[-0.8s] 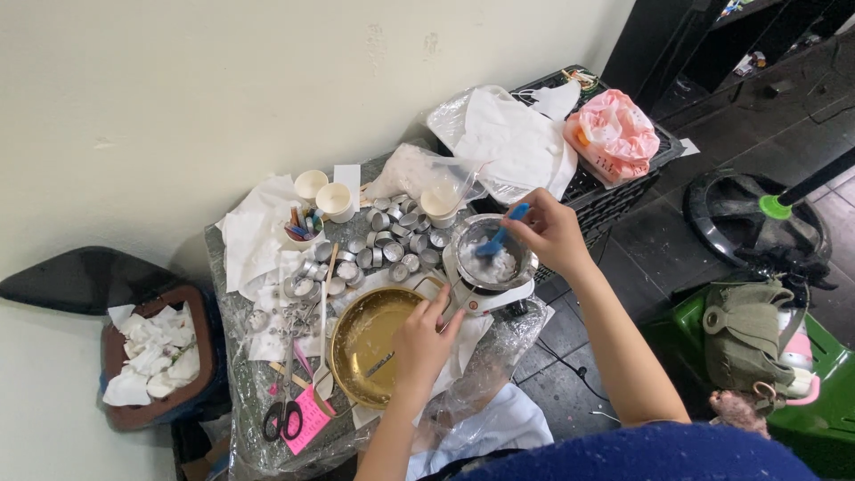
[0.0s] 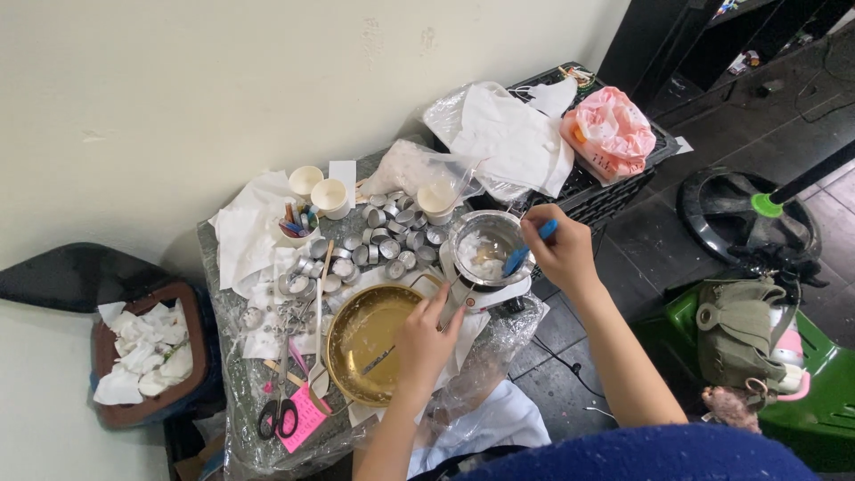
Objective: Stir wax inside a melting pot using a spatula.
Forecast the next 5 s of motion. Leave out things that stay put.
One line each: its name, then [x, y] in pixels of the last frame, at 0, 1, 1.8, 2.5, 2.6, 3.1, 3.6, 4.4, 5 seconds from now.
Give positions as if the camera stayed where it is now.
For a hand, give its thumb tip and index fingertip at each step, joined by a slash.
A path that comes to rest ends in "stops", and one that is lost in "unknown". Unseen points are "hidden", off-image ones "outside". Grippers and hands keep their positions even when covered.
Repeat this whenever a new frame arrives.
blue plastic spatula: [529, 247] [523, 267] [525, 275] [536, 271] [534, 266] [528, 265] [518, 269] [520, 271] [546, 262]
right hand: [523, 223]/[529, 218] [561, 269]/[544, 276] [560, 271]/[546, 283] [572, 253]/[557, 274] [561, 252]/[547, 269] [551, 255]/[541, 273] [542, 260]/[534, 281] [542, 259]/[533, 280] [587, 247]/[566, 265]

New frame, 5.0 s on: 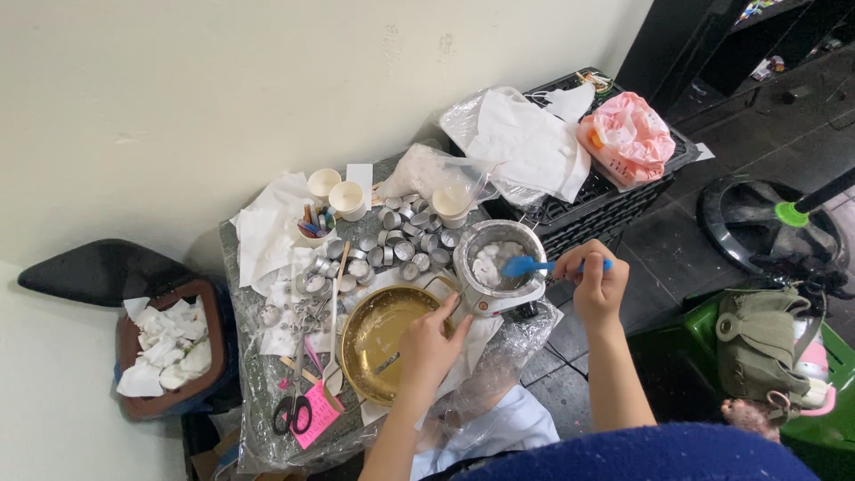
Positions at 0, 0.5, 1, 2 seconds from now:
blue plastic spatula: [553, 266] [532, 257] [545, 265] [524, 248]
right hand: [594, 252]/[573, 270] [552, 242]/[546, 231] [571, 250]/[563, 243] [539, 236]/[535, 227]

